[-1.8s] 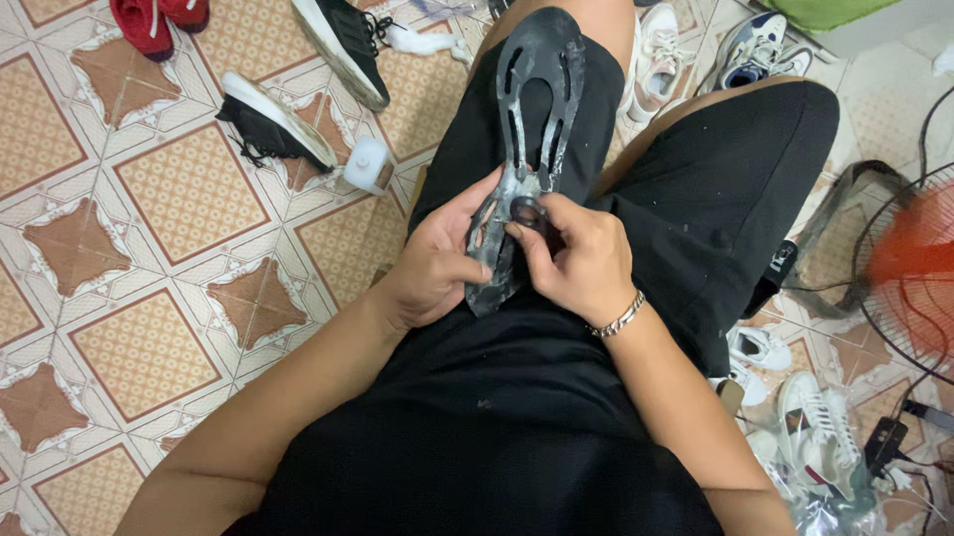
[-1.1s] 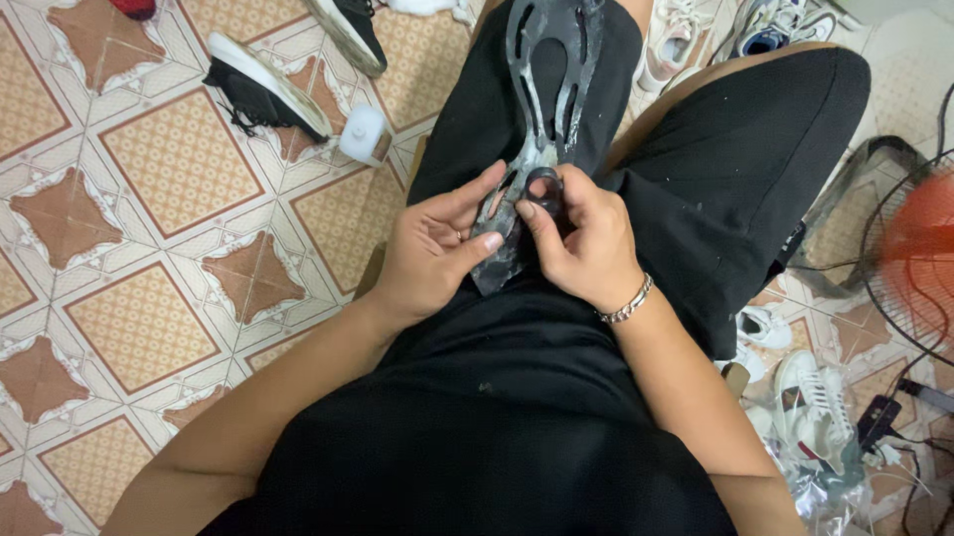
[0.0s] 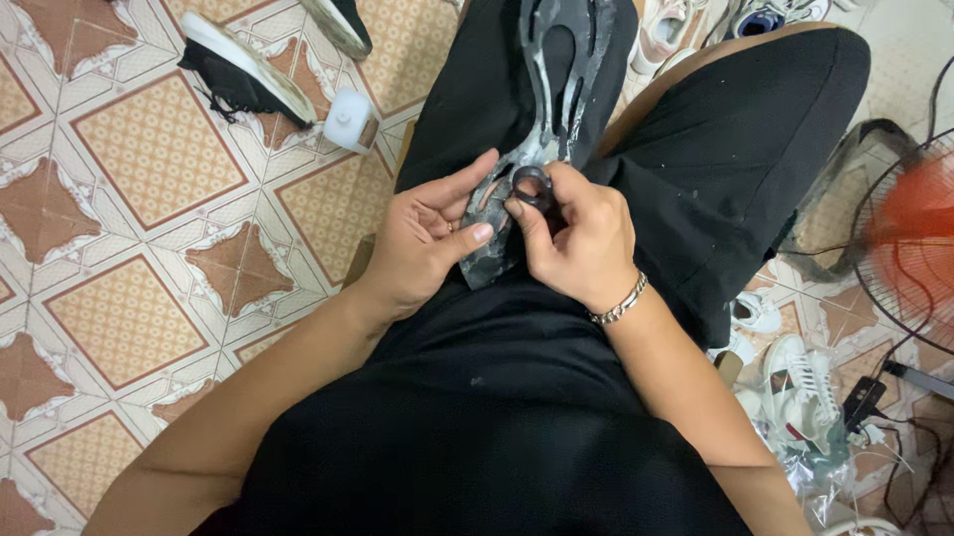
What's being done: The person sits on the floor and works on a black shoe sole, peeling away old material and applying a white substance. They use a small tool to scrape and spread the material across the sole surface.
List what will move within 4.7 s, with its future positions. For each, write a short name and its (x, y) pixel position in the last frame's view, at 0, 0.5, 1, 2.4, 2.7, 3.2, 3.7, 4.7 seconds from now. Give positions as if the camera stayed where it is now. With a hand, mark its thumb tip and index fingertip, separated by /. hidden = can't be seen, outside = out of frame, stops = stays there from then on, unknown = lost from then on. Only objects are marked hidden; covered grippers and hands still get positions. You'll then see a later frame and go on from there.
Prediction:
black slotted shoe sole: (546, 127) (549, 135) (552, 134) (553, 132) (552, 135) (554, 141) (551, 137) (487, 88)
small black-handled scissors: (532, 191) (529, 198) (539, 192) (539, 193) (537, 195) (532, 203) (530, 204) (558, 183)

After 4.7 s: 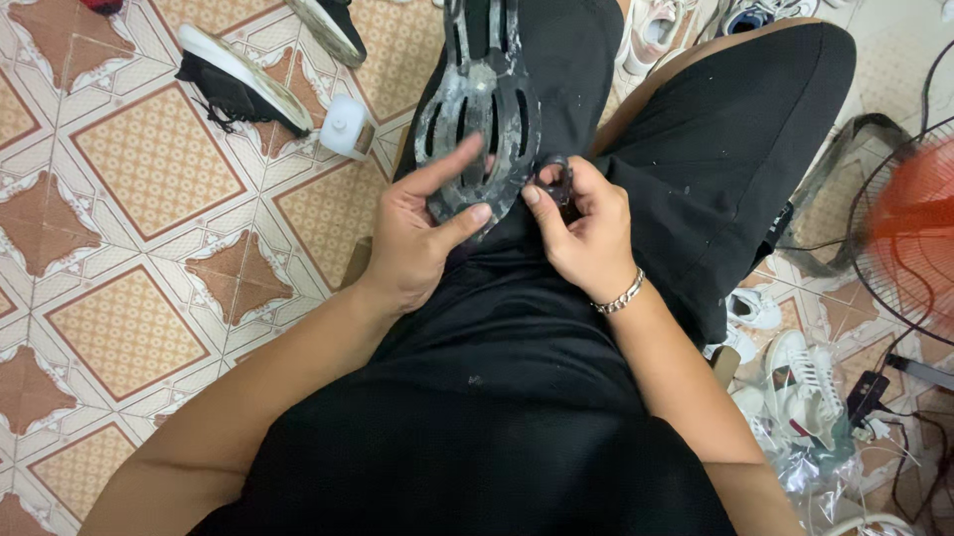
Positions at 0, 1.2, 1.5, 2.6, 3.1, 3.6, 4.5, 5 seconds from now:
black slotted shoe sole: (480, 86) (462, 77) (465, 73) (470, 81) (473, 80) (475, 83) (474, 85) (482, 89)
small black-handled scissors: (553, 180) (540, 184) (541, 186) (541, 196) (542, 199) (540, 202) (548, 200) (536, 205)
left hand: (491, 216)/(480, 138) (491, 197)/(495, 134) (491, 198)/(497, 135) (493, 217)/(502, 137) (492, 225)/(500, 138) (493, 229)/(501, 142) (501, 228)/(502, 143) (499, 234)/(506, 150)
right hand: (528, 191)/(543, 188) (519, 184)/(535, 184) (522, 185)/(536, 184) (524, 195)/(536, 194) (529, 199)/(537, 200) (524, 202)/(534, 204) (530, 199)/(544, 201) (520, 212)/(538, 207)

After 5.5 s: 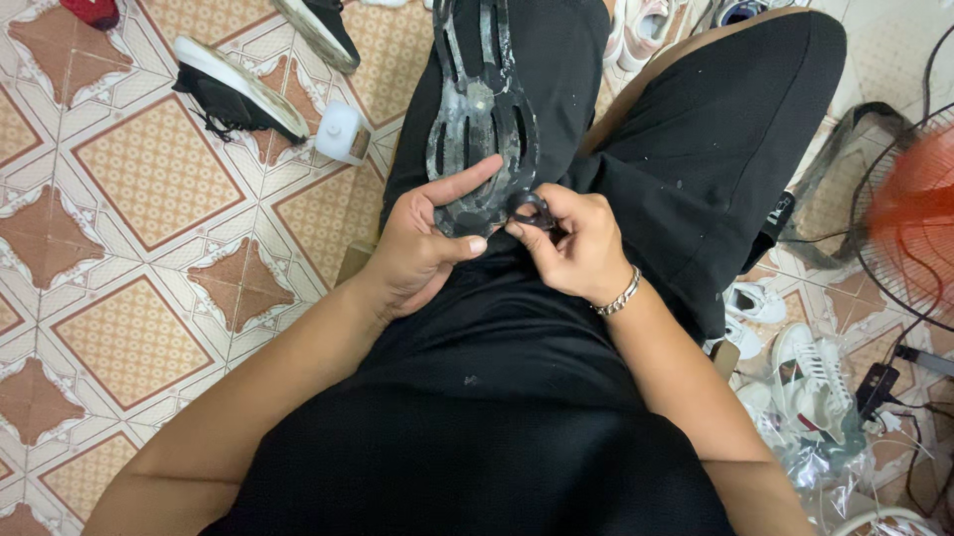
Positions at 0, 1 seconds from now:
black slotted shoe sole: (480, 104) (507, 95)
small black-handled scissors: (531, 214) (587, 172)
left hand: (487, 253)/(502, 166) (512, 237)/(524, 169)
right hand: (510, 225)/(526, 223) (535, 183)/(549, 185)

